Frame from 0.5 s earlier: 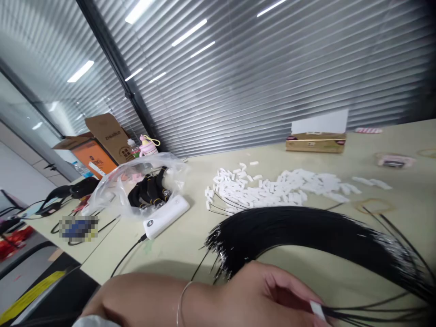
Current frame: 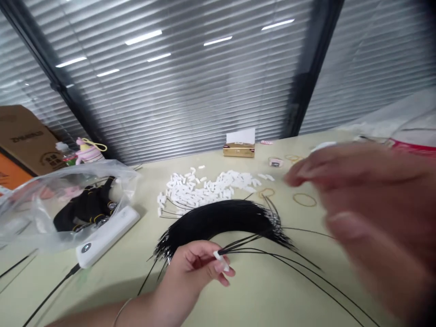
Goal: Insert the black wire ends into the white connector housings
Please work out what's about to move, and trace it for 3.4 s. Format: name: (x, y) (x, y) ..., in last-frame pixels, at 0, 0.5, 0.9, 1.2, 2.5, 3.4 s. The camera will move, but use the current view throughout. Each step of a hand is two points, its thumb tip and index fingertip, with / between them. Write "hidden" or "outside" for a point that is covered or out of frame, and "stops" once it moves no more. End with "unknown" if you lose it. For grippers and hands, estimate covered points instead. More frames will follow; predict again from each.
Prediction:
white connector housing with black wires: (221, 261) (240, 311) (233, 294) (201, 243) (220, 262) (222, 266)
left hand: (231, 261)/(228, 263) outside/(246, 316) (249, 301)/(241, 298) (208, 239)/(202, 245) (225, 265)/(225, 261) (227, 267)/(228, 270)

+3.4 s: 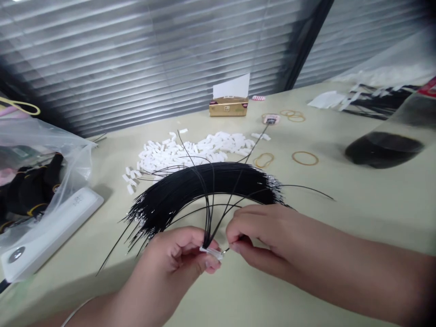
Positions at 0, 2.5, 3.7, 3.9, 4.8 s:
white connector housing with black wires: (212, 253) (190, 233) (210, 249) stops
black wire: hidden (331, 156) (229, 238) (228, 240) hidden
left hand: (219, 254)/(219, 256) (199, 230)/(197, 227) (217, 250)/(218, 248) (218, 251)/(218, 251) (218, 250)/(216, 254)
right hand: (238, 243)/(245, 259) (344, 150)/(333, 149) (228, 234)/(234, 249) (224, 236)/(228, 249) (201, 194)/(209, 200)

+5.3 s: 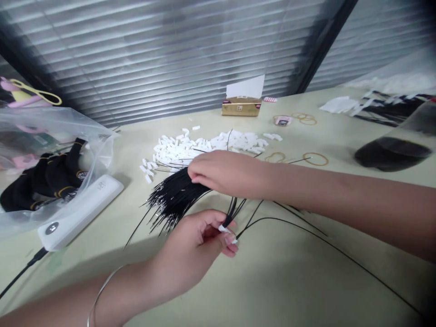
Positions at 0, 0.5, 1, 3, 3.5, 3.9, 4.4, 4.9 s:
cola bottle with red label: (405, 138) (405, 138) (405, 138) outside outside (372, 90) stops
black wire: hidden hidden hidden outside (415, 168) (428, 179) (262, 234) (241, 233)
right hand: (199, 178)/(200, 183) (257, 206)/(265, 223) (263, 191)/(271, 201) outside (385, 101)/(397, 105) (426, 76)/outside (262, 227)/(267, 240) (243, 222)/(249, 238)

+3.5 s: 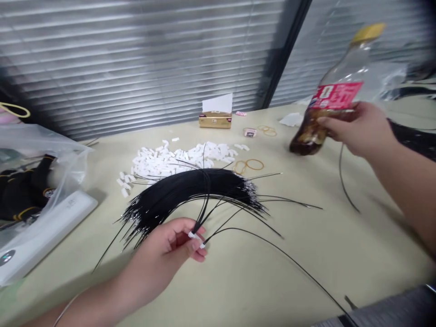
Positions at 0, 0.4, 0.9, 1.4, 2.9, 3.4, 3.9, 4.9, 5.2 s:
white connector housing with black wires: (197, 240) (195, 241) (196, 240) (198, 241) (210, 256) (201, 256) (201, 259) (202, 253) (202, 257)
cola bottle with red label: (335, 98) (295, 118) stops
black wire: (342, 173) (348, 181) (220, 240) (209, 241) hidden hidden hidden hidden hidden
left hand: (204, 238)/(203, 242) (204, 237)/(204, 241) (204, 239)/(205, 241) (202, 243)/(205, 245) (223, 291)/(214, 247) (215, 268)/(213, 263) (215, 254)/(206, 260) (215, 248)/(207, 255) (211, 250)/(208, 260)
right hand: (315, 121)/(325, 124) (333, 107)/(362, 88) (220, 234)/(224, 246) (211, 231)/(216, 245) (240, 233)/(226, 247) (170, 215)/(169, 213) (172, 194)/(173, 200) (218, 244)/(226, 256) (216, 251)/(228, 262)

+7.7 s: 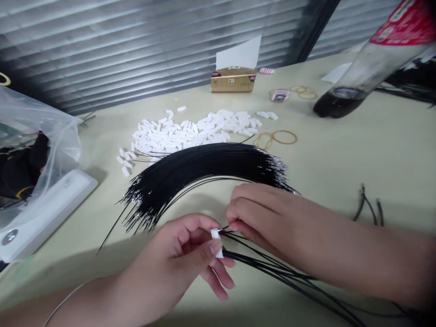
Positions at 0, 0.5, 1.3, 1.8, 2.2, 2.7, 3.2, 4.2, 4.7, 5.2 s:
white connector housing with black wires: (217, 243) (219, 249) (222, 258) (217, 250) (214, 241) (217, 242) (217, 241) (201, 222) hidden hidden
black wire: (227, 227) (224, 237) hidden hidden hidden hidden hidden hidden hidden hidden
black wire: hidden hidden (164, 210) (187, 194) (205, 210) (228, 231) (226, 229) hidden hidden hidden
curved black wire: hidden hidden hidden hidden (212, 194) (212, 194) (212, 194) (212, 194) (212, 194) (313, 205)
left hand: (229, 241)/(226, 242) (230, 245)/(230, 256) (232, 258)/(226, 258) (230, 249)/(224, 248) (230, 238)/(222, 238) (231, 242)/(223, 241) (231, 238)/(223, 239) (210, 216)/(207, 218) (228, 247)/(232, 239) (246, 322)/(252, 291)
right hand: (239, 221)/(242, 236) (237, 234)/(240, 254) (169, 205)/(171, 208) (190, 185)/(202, 197) (235, 190)/(245, 206) (236, 224)/(262, 246) (234, 220)/(263, 245) unknown

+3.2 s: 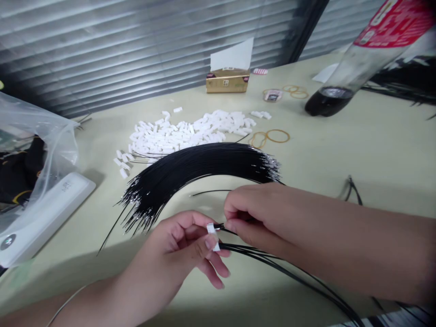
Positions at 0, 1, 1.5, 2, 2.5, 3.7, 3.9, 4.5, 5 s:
white connector housing with black wires: (213, 237) (198, 220) hidden hidden hidden hidden hidden hidden hidden
small white connector housing: hidden hidden hidden hidden hidden (218, 275) (209, 274) (195, 228) (203, 225)
curved black wire: (211, 191) (211, 191) (211, 191) (297, 199) hidden hidden hidden hidden hidden
black wire: hidden hidden hidden hidden hidden hidden hidden (211, 201) (214, 211)
left hand: (227, 234)/(220, 235) (207, 214)/(204, 216) (224, 242)/(228, 235) (242, 312)/(248, 284) (175, 237)/(172, 242) (226, 261)/(213, 258) (213, 250)/(202, 253) (201, 211)/(203, 239) (219, 222)/(211, 229)

